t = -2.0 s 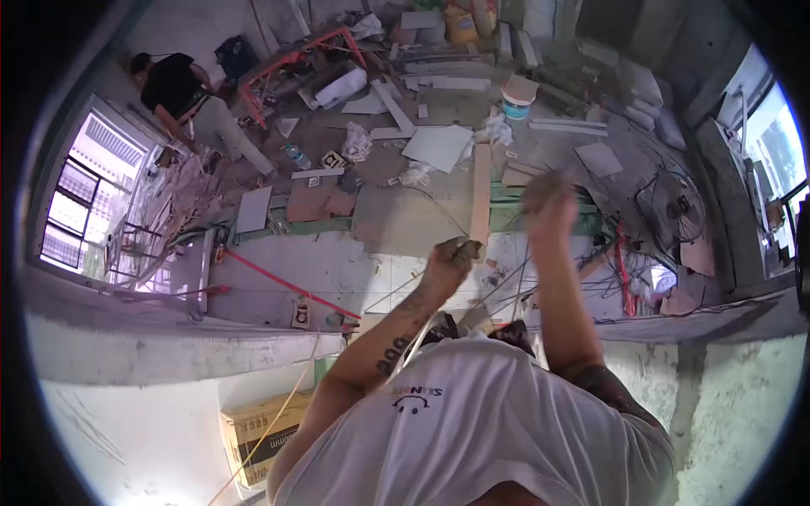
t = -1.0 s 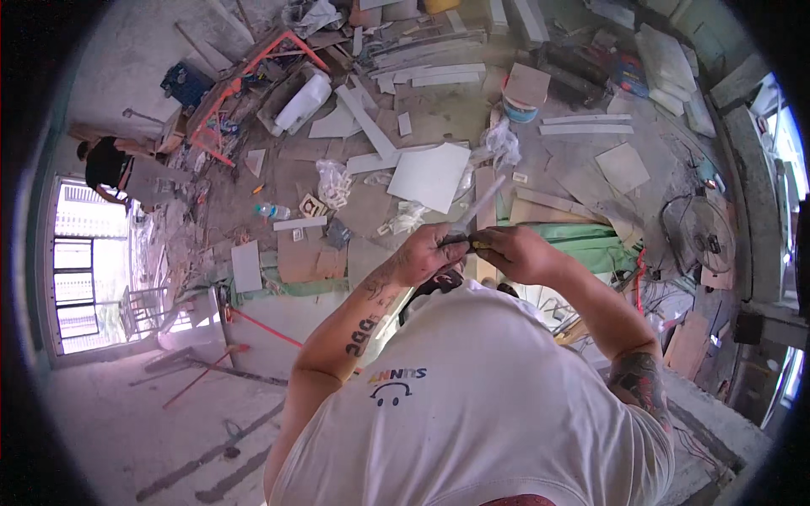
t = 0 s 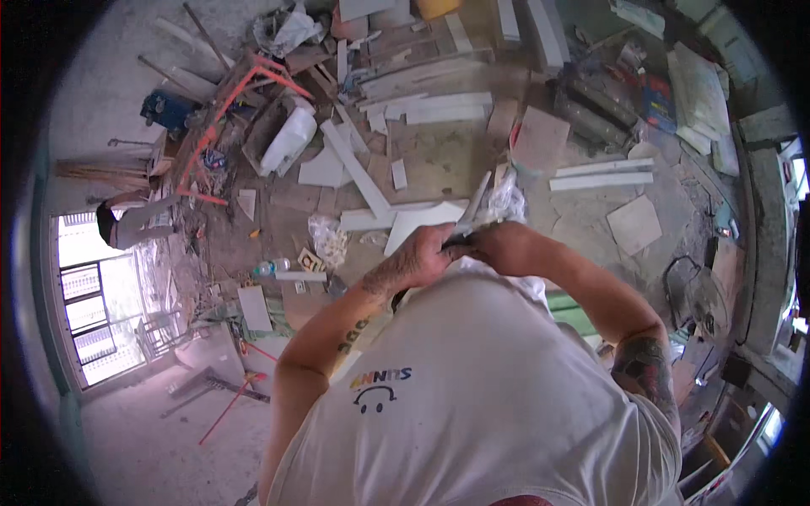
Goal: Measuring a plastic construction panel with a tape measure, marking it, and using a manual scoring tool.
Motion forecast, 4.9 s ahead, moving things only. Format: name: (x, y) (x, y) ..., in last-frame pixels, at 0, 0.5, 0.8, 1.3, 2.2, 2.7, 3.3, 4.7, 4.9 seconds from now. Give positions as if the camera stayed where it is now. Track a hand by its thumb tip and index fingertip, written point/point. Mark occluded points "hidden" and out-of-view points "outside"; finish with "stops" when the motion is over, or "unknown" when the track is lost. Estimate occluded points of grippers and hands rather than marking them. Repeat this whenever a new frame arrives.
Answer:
long steel ruler: (463, 225) (498, 115) (465, 57) (438, 9) (419, 17) outside outside (477, 61) (473, 61)
black marker and yellow scoring pen bunch: (458, 240) (489, 125) (474, 61) (444, 15) outside outside outside (505, 64) (492, 59)
left hand: (470, 245)/(467, 225) (487, 135)/(479, 124) (472, 62)/(473, 63) (441, 10)/(442, 21) (418, 19)/(417, 27) outside outside (471, 62)/(471, 66) (466, 65)/(465, 69)
right hand: (479, 254)/(476, 251) (491, 135)/(491, 143) (481, 68)/(480, 70) (457, 22)/(460, 24) outside outside outside (499, 62)/(501, 67) (486, 57)/(488, 61)

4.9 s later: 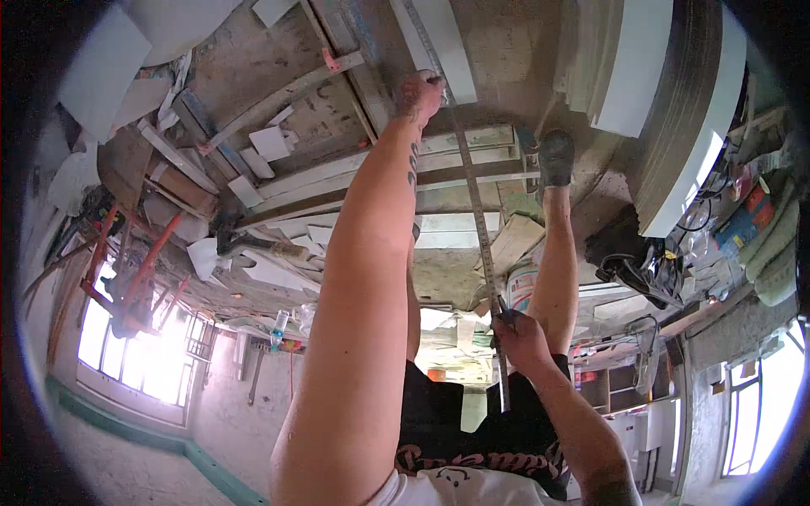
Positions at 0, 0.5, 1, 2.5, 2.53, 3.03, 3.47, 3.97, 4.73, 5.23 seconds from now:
long steel ruler: (466, 158) (447, 139) (441, 141) (505, 139) (514, 137) outside (459, 158) (417, 247) (542, 300) (482, 162)
black marker and yellow scoring pen bunch: (506, 316) (481, 301) (471, 293) (486, 347) (490, 345) (507, 332) (493, 301) (539, 331) (511, 366) (441, 277)
left hand: (440, 79)/(437, 81) (436, 78)/(428, 77) (431, 73)/(422, 77) (478, 25)/(483, 33) (485, 21)/(492, 30) outside (415, 242)/(404, 244) (423, 291)/(419, 299) (544, 339)/(531, 321) (475, 270)/(454, 274)
right hand: (495, 320)/(496, 328) (469, 307)/(473, 320) (459, 295)/(466, 307) (472, 354)/(475, 364) (472, 354)/(475, 364) (496, 344)/(504, 328) (487, 320)/(494, 304) (522, 329)/(525, 322) (497, 379)/(524, 344) (643, 221)/(640, 216)

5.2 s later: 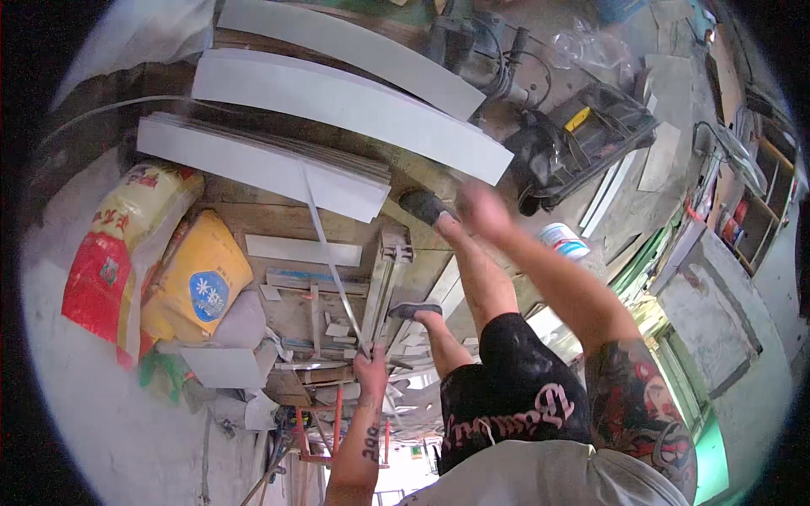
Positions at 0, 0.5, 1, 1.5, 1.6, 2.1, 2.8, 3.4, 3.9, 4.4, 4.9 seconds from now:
long steel ruler: (348, 310) (367, 332) (378, 327) (392, 332) (394, 333) (407, 343) (417, 348) (426, 340) (406, 342) (358, 372) (404, 411)
black marker and yellow scoring pen bunch: (370, 354) (389, 379) (400, 368) (417, 369) (417, 368) (431, 373) (444, 377) (452, 372) (437, 371) (402, 395) (417, 416)
long white panel: (259, 164) (259, 164) (259, 164) (259, 164) (259, 164) (259, 164) (334, 185) (326, 162) (278, 181) (201, 235) (233, 281)
left hand: (383, 341)/(385, 345) (393, 372)/(395, 378) (402, 361)/(403, 364) (415, 360)/(416, 364) (420, 360)/(421, 364) (431, 365)/(433, 368) (437, 369)/(440, 370) (441, 366)/(443, 372) (423, 365)/(428, 367) (389, 392)/(394, 390) (405, 411)/(403, 407)
right hand: (468, 195)/(469, 191) (452, 84)/(453, 64) (408, 135)/(425, 97) (410, 140)/(432, 99) (412, 138)/(431, 96) (369, 180)/(372, 138) (347, 189)/(358, 148) (344, 179)/(338, 136) (345, 197)/(335, 151) (324, 251)/(302, 190) (305, 277)/(256, 198)

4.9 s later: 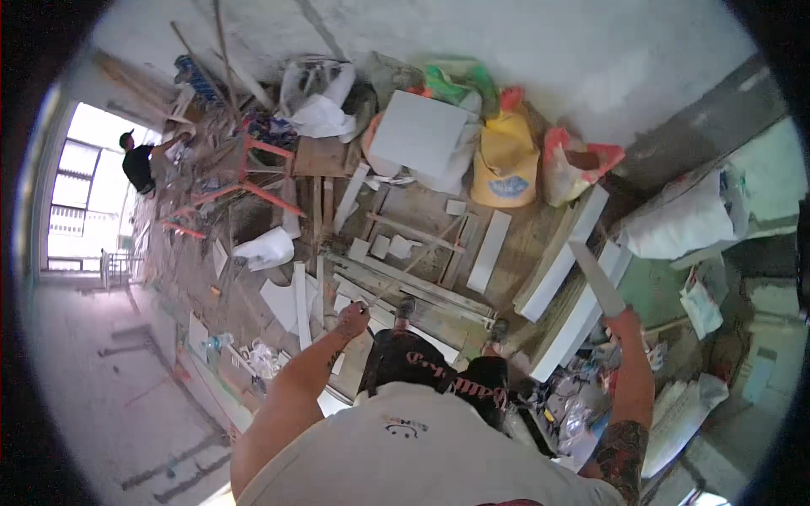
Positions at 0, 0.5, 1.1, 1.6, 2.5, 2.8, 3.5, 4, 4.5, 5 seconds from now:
long steel ruler: (372, 301) (375, 340) (367, 365) (337, 418) (429, 496) (455, 480) (524, 440) (477, 416) (476, 409) (446, 409)
black marker and yellow scoring pen bunch: (362, 312) (375, 367) (391, 402) (409, 427) (449, 474) (470, 452) (516, 409) (468, 399) (466, 400) (442, 404)
long white panel: (597, 281) (592, 325) (566, 282) (440, 292) (293, 377) (309, 427) (416, 457) (419, 448) (431, 418) (444, 416)
left hand: (377, 304)/(374, 300) (374, 362)/(376, 365) (383, 398)/(387, 400) (362, 434)/(364, 432) (445, 484)/(454, 480) (467, 459)/(473, 455) (512, 415)/(513, 408) (466, 404)/(471, 396) (463, 402)/(467, 397) (448, 406)/(451, 404)
right hand: (613, 327)/(629, 322) (635, 365)/(649, 328) (627, 360)/(632, 307) (459, 336)/(431, 289) (270, 364)/(265, 369) (280, 411)/(277, 419) (366, 471)/(383, 482) (375, 467)/(392, 475) (383, 446)/(397, 452) (402, 444)/(413, 453)

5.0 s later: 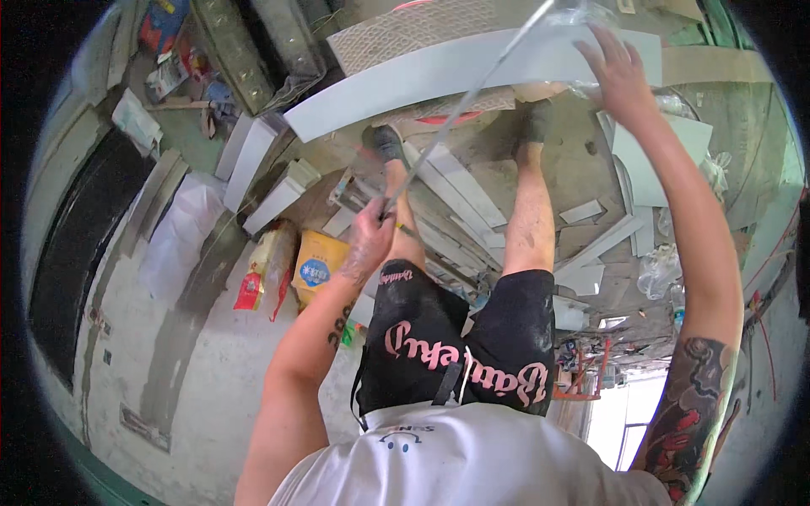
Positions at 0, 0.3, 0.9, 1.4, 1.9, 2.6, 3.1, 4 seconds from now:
long steel ruler: (411, 171) (457, 186) (418, 169) (350, 117) stops
black marker and yellow scoring pen bunch: (399, 224) (452, 213) (615, 200) (567, 177) (496, 95) (531, 98) (540, 95) (542, 94)
left hand: (391, 211)/(387, 203) (433, 206)/(433, 186) (398, 179)/(390, 180) (342, 125)/(340, 125) (344, 126)/(343, 126) (318, 130)/(317, 130) (321, 129)/(322, 125) (311, 131)/(314, 130)
right hand: (591, 86)/(578, 46) (457, 217)/(458, 198) (607, 215)/(611, 200) (564, 158)/(569, 153) (481, 80)/(480, 85) (517, 79)/(515, 83) (524, 75)/(526, 77) (525, 76)/(524, 79)

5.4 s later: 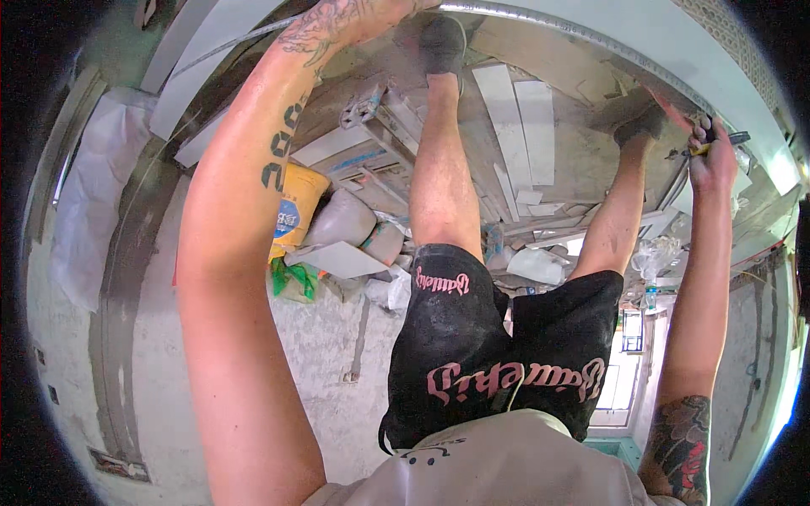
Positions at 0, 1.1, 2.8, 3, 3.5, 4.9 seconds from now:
long steel ruler: (487, 9) (496, 10) (543, 29) (545, 27) (540, 24) (499, 15)
black marker and yellow scoring pen bunch: (718, 144) (717, 144) (765, 207) (766, 208) (767, 204) (760, 199)
left hand: outside outside/(433, 2) (400, 3)/(391, 10) (401, 4)/(395, 9) (398, 3)/(395, 8) (436, 10)/(431, 7)
right hand: (716, 118)/(711, 119) (713, 119)/(708, 116) (763, 187)/(759, 186) (763, 187)/(760, 185) (765, 186)/(761, 182) (767, 196)/(762, 188)

